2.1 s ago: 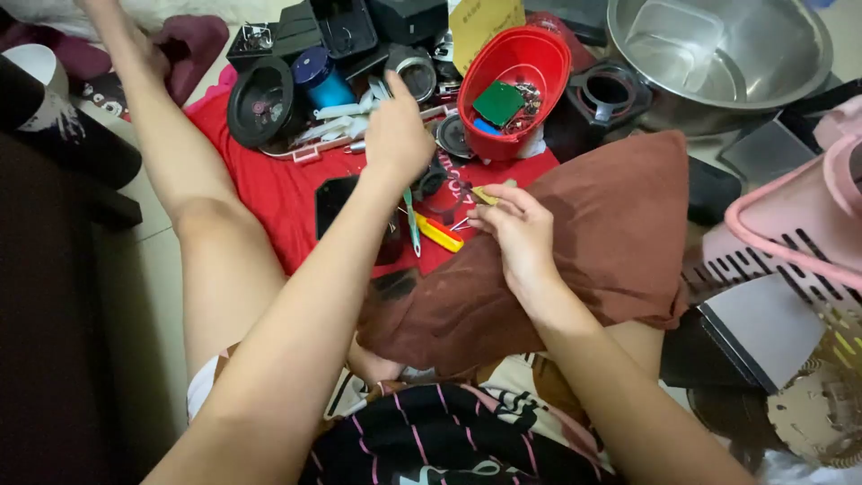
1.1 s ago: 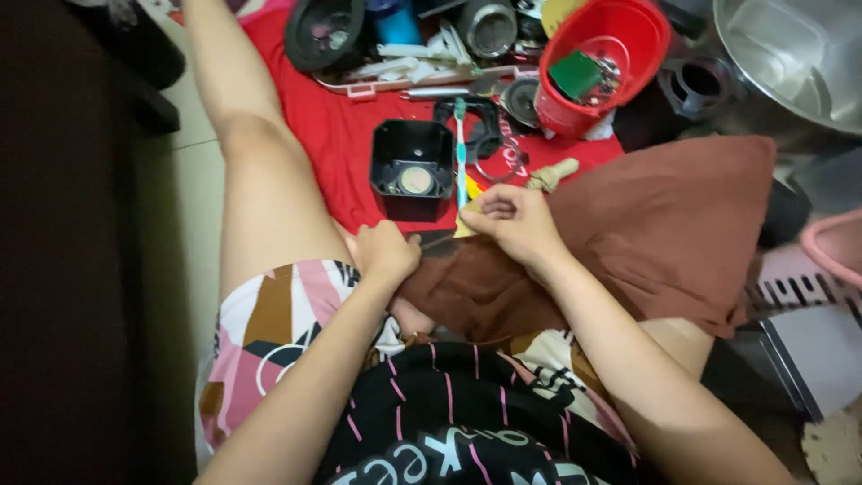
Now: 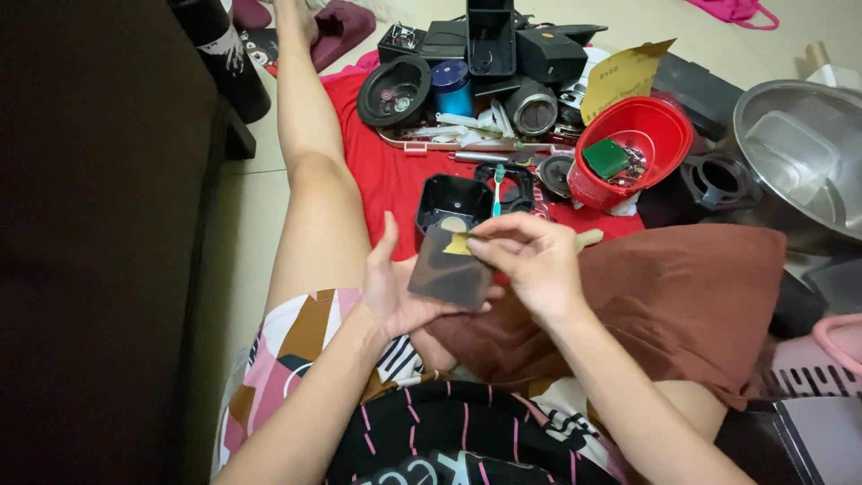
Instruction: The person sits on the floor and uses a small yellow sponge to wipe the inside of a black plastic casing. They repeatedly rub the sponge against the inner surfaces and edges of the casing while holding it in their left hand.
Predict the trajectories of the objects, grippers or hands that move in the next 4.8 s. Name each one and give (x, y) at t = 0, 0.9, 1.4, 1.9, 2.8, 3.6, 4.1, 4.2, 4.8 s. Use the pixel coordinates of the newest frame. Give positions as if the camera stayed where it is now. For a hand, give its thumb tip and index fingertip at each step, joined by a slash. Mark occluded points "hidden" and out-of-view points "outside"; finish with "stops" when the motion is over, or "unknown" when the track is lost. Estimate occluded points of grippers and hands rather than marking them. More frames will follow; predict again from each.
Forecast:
small yellow sanding pad: (458, 245) (456, 268) (439, 301) (453, 295) (471, 296) (474, 296) (460, 291) (458, 292) (452, 310)
flat dark square plastic panel: (451, 269) (456, 296) (460, 299) (457, 296) (457, 297) (455, 297) (456, 302) (457, 301) (457, 294)
left hand: (388, 206)/(474, 235) (436, 232)/(483, 271) (438, 236)/(481, 270) (443, 237)/(485, 265) (449, 237)/(484, 266) (454, 237)/(486, 282) (453, 238)/(484, 279) (451, 236)/(484, 278) (455, 227)/(479, 271)
right hand: (471, 248)/(478, 224) (450, 276)/(457, 266) (439, 309)/(452, 274) (454, 301)/(457, 271) (454, 298)/(461, 276) (465, 285)/(486, 275) (450, 276)/(468, 275) (450, 277)/(467, 275) (439, 298)/(458, 278)

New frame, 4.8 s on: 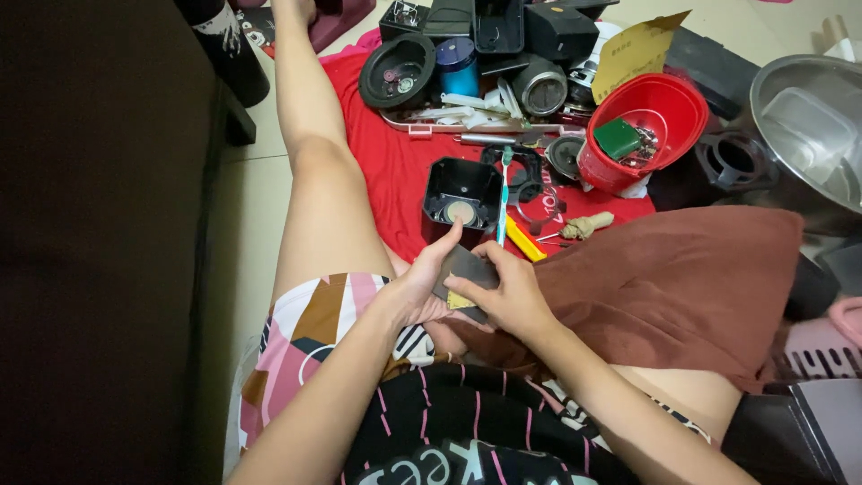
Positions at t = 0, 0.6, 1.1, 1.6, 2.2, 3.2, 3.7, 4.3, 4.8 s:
small yellow sanding pad: (461, 298) (468, 293) (468, 279) (457, 297) (452, 296) (459, 290) (457, 313) (467, 281) (469, 274)
left hand: (464, 213)/(488, 258) (463, 219)/(496, 260) (469, 221)/(498, 271) (480, 216)/(485, 272) (474, 212)/(476, 251) (474, 213)/(504, 286) (469, 215)/(493, 264) (481, 240)/(501, 266) (471, 223)/(498, 262)
right hand: (447, 285)/(467, 265) (458, 279)/(474, 268) (464, 261)/(477, 270) (452, 282)/(473, 275) (447, 280)/(474, 281) (453, 274)/(473, 286) (441, 298)/(471, 287) (466, 261)/(471, 284) (456, 278)/(471, 284)

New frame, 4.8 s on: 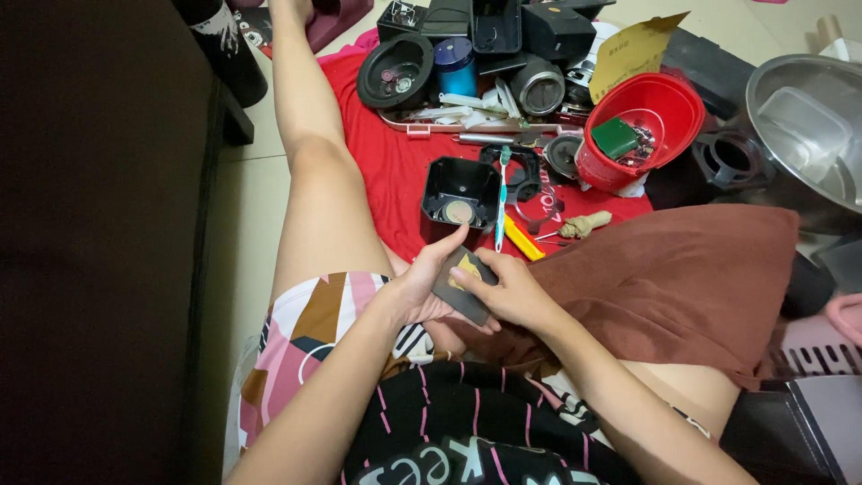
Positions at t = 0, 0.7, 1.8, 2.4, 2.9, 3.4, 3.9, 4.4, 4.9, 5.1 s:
small yellow sanding pad: (466, 272) (457, 278) (471, 268) (475, 259) (461, 282) (459, 278) (468, 278) (486, 277) (487, 287) (486, 274)
flat dark square plastic panel: (465, 286) (464, 285) (472, 285) (470, 287) (471, 286) (467, 282) (478, 283) (494, 278) stops
left hand: (469, 221)/(495, 259) (468, 217)/(503, 256) (473, 222)/(504, 255) (478, 222)/(508, 263) (472, 224)/(501, 264) (465, 218)/(495, 254) (478, 218)/(507, 256) (499, 219)/(525, 258) (495, 217)/(524, 258) (492, 218)/(521, 258)
right hand: (453, 276)/(468, 282) (446, 289)/(466, 280) (453, 274)/(470, 276) (466, 258)/(477, 284) (454, 282)/(472, 281) (448, 277)/(466, 276) (458, 278)/(473, 276) (478, 271)/(488, 265) (477, 283)/(487, 272) (477, 260)/(485, 268)

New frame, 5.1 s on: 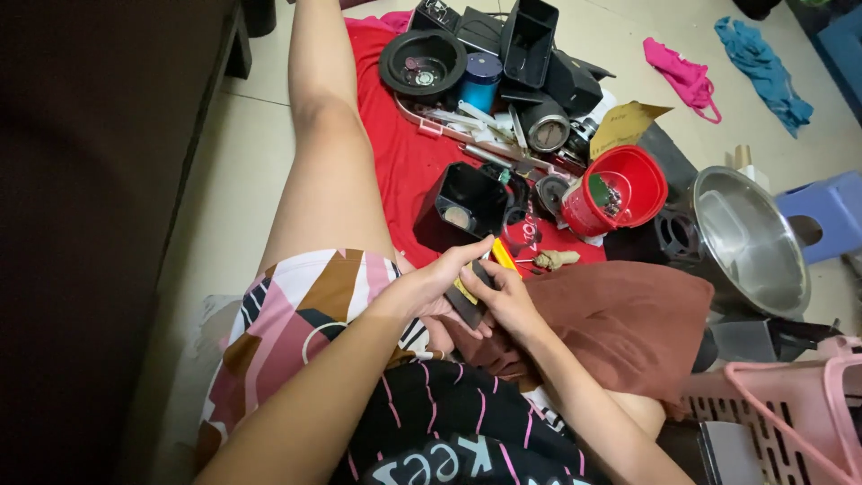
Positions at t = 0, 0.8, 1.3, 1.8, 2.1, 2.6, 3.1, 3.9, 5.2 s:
small yellow sanding pad: (466, 288) (455, 272) (456, 273) (454, 270) (456, 267) (452, 275) (461, 271) (467, 286) (462, 279)
left hand: (493, 238)/(498, 282) (478, 220)/(489, 270) (473, 220)/(487, 265) (471, 220)/(489, 257) (472, 222)/(492, 262) (474, 219)/(491, 260) (476, 222)/(491, 265) (477, 228)/(489, 269) (482, 232)/(494, 270)
right hand: (463, 273)/(466, 282) (448, 275)/(470, 265) (451, 271)/(472, 264) (448, 270)/(466, 265) (454, 267)/(465, 266) (448, 273)/(464, 270) (460, 266)/(466, 270) stops

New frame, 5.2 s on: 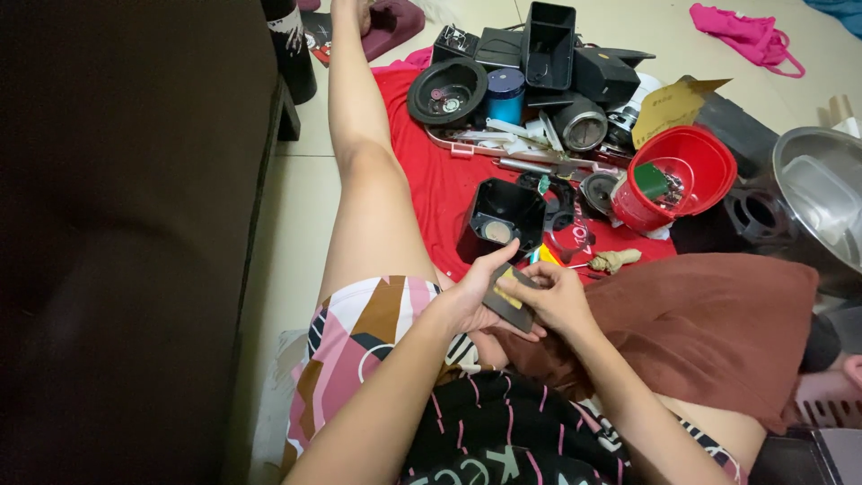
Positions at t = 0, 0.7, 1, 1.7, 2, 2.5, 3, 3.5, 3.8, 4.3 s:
small yellow sanding pad: (509, 288) (514, 285) (505, 304) (502, 303) (500, 300) (503, 297) (504, 305) (507, 297) (506, 313) (504, 297)
right hand: (501, 284)/(517, 282) (513, 273)/(524, 280) (492, 305)/(509, 285) (492, 302)/(510, 286) (494, 289)/(512, 288) (499, 280)/(509, 288) (499, 290)/(512, 286) (504, 280)/(512, 290) (500, 292)/(511, 284) (501, 280)/(513, 287)

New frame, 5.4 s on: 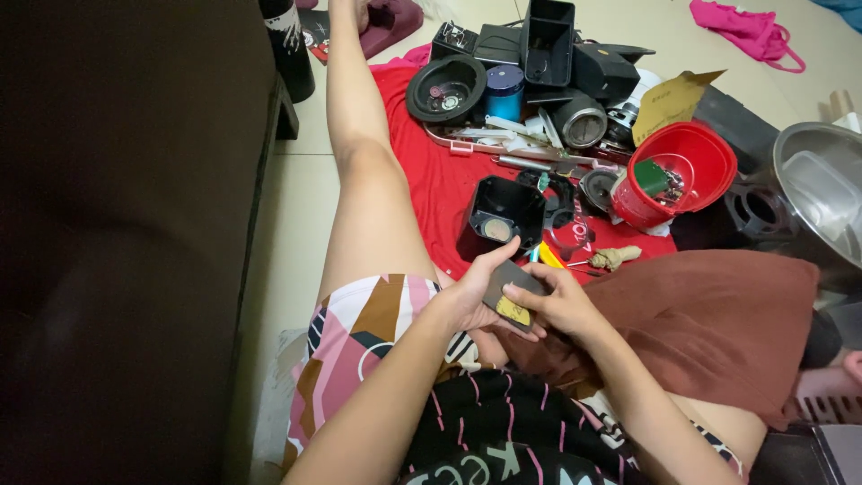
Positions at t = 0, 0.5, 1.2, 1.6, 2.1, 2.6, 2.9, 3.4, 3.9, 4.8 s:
small yellow sanding pad: (513, 310) (502, 286) (509, 285) (504, 294) (499, 301) (490, 305) (487, 303) (483, 302) (489, 299) (494, 284)
flat dark square plastic panel: (515, 295) (513, 295) (513, 295) (516, 294) (503, 294) (491, 298) (489, 296) (486, 297) (491, 293) (492, 286)
left hand: (517, 238)/(543, 277) (519, 238)/(544, 269) (520, 235)/(545, 272) (521, 235)/(546, 267) (506, 239)/(532, 272) (486, 244)/(514, 273) (484, 245)/(510, 278) (483, 247)/(509, 275) (490, 243)/(513, 275) (492, 236)/(516, 268)
right hand: (508, 291)/(512, 285) (502, 273)/(510, 283) (511, 268)/(514, 281) (501, 281)/(510, 282) (494, 285)/(499, 284) (481, 293)/(487, 286) (478, 291)/(486, 286) (479, 292)/(486, 288) (487, 287)/(494, 284) (496, 271)/(500, 279)

